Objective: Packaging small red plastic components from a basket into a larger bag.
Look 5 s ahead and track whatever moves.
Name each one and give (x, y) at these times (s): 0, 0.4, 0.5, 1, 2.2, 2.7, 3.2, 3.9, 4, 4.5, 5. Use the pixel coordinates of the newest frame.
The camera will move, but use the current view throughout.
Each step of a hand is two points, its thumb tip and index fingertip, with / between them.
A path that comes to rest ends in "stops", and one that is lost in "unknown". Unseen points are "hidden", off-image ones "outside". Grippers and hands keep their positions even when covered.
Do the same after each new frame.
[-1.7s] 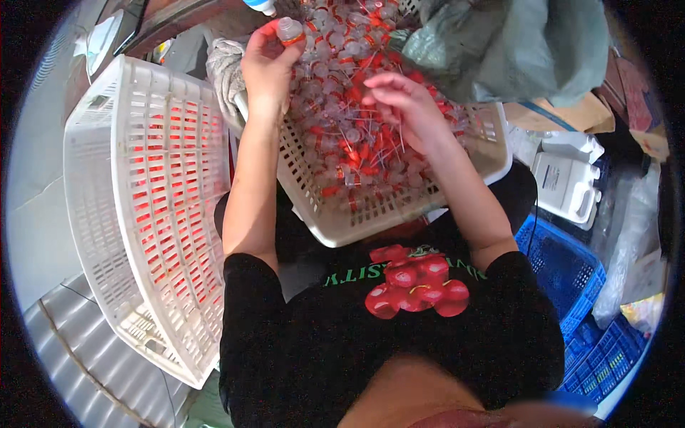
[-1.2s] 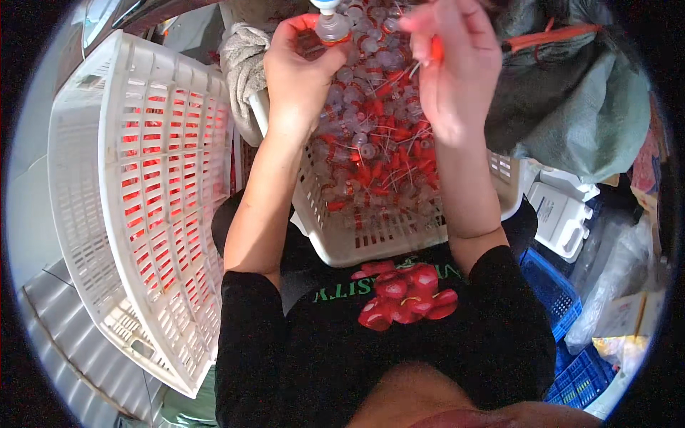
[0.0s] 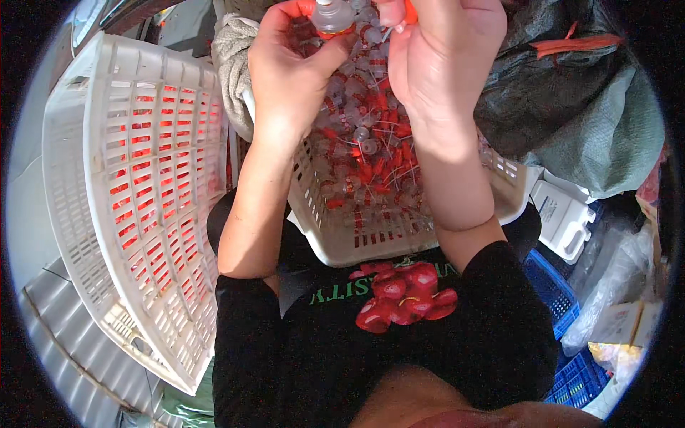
small clear bottle with red label: (334, 20) (334, 20) (336, 19) (333, 20) (426, 200) (440, 295) (448, 313) (440, 297) (436, 275) (74, 309) hidden
red spray cap with tube: (410, 12) (409, 15) (412, 15) (409, 15) (546, 260) (495, 336) (488, 320) (486, 340) (486, 315) (64, 288) hidden
left hand: (339, 38)/(316, 9) (340, 38)/(317, 9) (341, 38)/(319, 9) (337, 38)/(318, 8) (427, 228)/(433, 175) (442, 312)/(454, 273) (461, 320)/(467, 289) (461, 304)/(457, 274) (469, 292)/(462, 260) (86, 297)/(78, 297) (380, 158)/(383, 140)
right hand: outside outside outside outside (587, 233)/(597, 209) (483, 343)/(470, 339) (478, 325)/(454, 319) (509, 338)/(500, 330) (505, 316)/(501, 299) (409, 263)/(401, 232) (480, 164)/(476, 153)

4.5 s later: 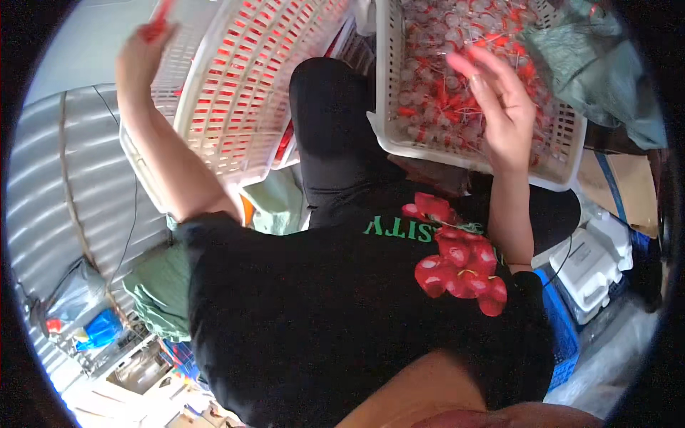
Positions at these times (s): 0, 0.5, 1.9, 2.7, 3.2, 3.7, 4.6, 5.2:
small clear bottle with red label: hidden hidden hidden (496, 35) outside stops
red spray cap with tube: hidden hidden (534, 82) (528, 51) (516, 4) outside outside outside
left hand: (174, 27)/(161, 31) (463, 63)/(468, 57) (475, 119)/(481, 109) (493, 42)/(496, 29) outside outside outside outside
right hand: (475, 77)/(473, 49) (539, 104)/(538, 97) (519, 80)/(517, 73) (510, 45)/(505, 39) outside outside outside outside

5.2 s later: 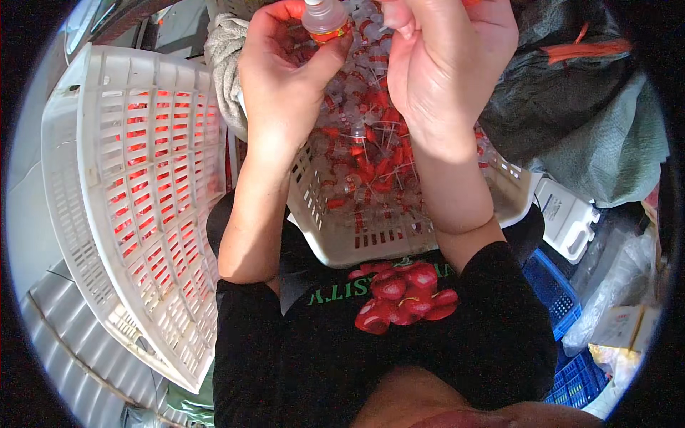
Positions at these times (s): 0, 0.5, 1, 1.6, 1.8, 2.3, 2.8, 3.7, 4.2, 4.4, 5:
small clear bottle with red label: (325, 21) (326, 22) (419, 234) (441, 341) (436, 311) (438, 352) (434, 265) (430, 251) (433, 253) (435, 256) (440, 258)
red spray cap with tube: (469, 2) (524, 157) (516, 307) (481, 402) (478, 379) (465, 368) (478, 344) (480, 309) (480, 276) (483, 281) (484, 268)
left hand: (325, 43)/(304, 10) (330, 41)/(306, 10) (424, 258)/(428, 199) (437, 350)/(462, 316) (450, 318)/(452, 285) (438, 360)/(462, 340) (455, 261)/(450, 245) (455, 257)/(446, 234) (453, 264)/(449, 239) (457, 267)/(452, 243) (466, 263)/(456, 257)
right hand: outside outside (551, 301)/(557, 283) (474, 407)/(467, 410) (471, 387)/(461, 383) (432, 379)/(410, 377) (479, 342)/(493, 346) (482, 312)/(498, 292) (473, 272)/(479, 264) (471, 282)/(477, 273) (469, 272)/(475, 260)

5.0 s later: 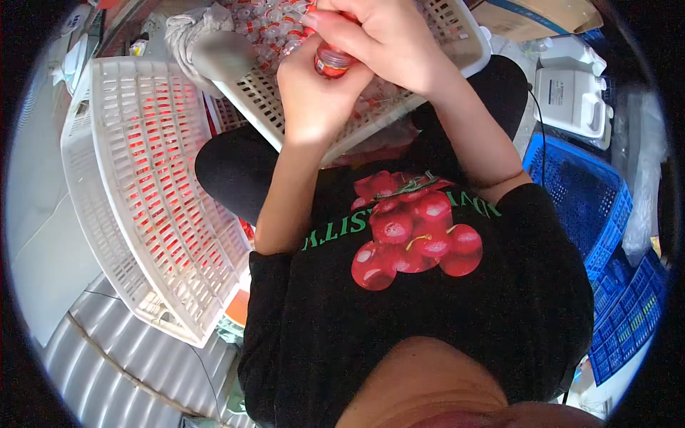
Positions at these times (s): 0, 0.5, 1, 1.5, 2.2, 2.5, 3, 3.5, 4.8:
red spray cap with tube: (345, 22) (362, 27) (363, 20) (336, 14) (351, 14) (322, 22) hidden hidden hidden
left hand: (367, 56)/(356, 58) (374, 62)/(359, 51) (377, 65)/(369, 52) (358, 82)/(369, 73) (378, 63)/(381, 62) (341, 52)/(318, 44) (87, 209)/(82, 209) (301, 51)/(293, 54) (378, 99)/(388, 83)
right hand: (309, 21)/(335, 25) (332, 18)/(352, 26) (325, 24)/(350, 26) outside (352, 15)/outside (328, 21)/(317, 2) (318, 58)/(298, 44) (385, 5)/(383, 7) (388, 37)/(387, 36)

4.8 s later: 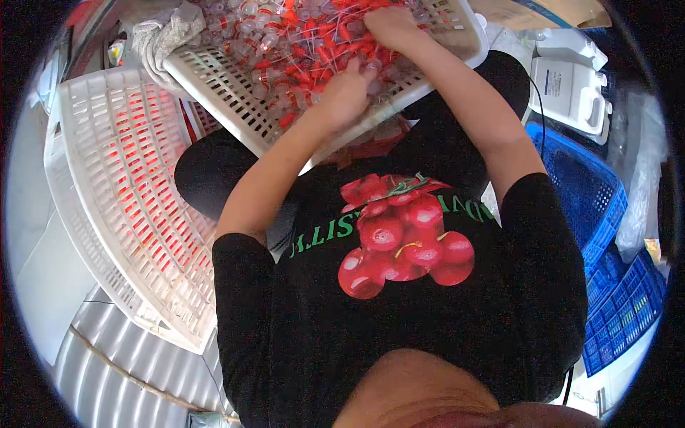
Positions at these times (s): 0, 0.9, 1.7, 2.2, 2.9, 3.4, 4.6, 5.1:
small clear bottle with red label: hidden (275, 37) outside outside outside outside (265, 43) (251, 78)
red spray cap with tube: hidden hidden outside hidden hidden outside outside (211, 163)
left hand: (362, 94)/(373, 76) (286, 35)/(282, 25) outside outside outside outside (290, 64)/(262, 29) (256, 186)/(233, 111)
right hand: (374, 25)/(372, 24) (355, 38)/(354, 24) outside unknown

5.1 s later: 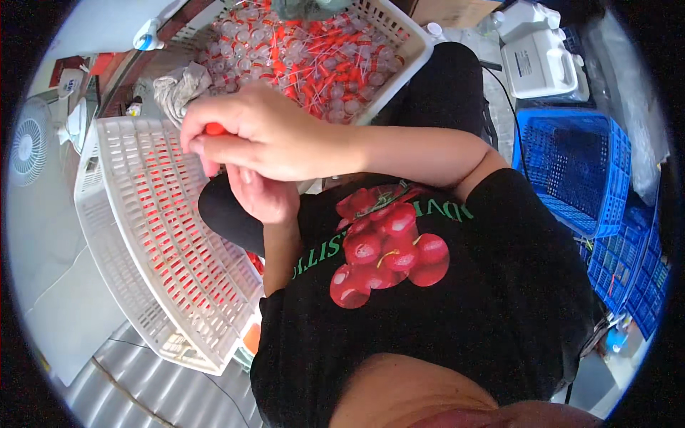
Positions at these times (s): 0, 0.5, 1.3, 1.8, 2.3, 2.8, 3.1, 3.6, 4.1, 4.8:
small clear bottle with red label: (242, 88) (217, 115) (233, 85) (235, 96) hidden hidden hidden hidden hidden hidden
red spray cap with tube: (216, 129) (216, 95) (222, 47) (231, 60) hidden hidden hidden hidden hidden hidden
left hand: (250, 161)/(234, 117) (233, 126)/(246, 88) (266, 63)/(261, 57) (248, 95)/(227, 82) (111, 149)/(109, 137) outside outside outside outside outside
right hand: (195, 151)/(191, 147) (157, 93)/(153, 106) (221, 53)/(194, 41) (243, 52)/(227, 39) outside outside outside outside outside unknown

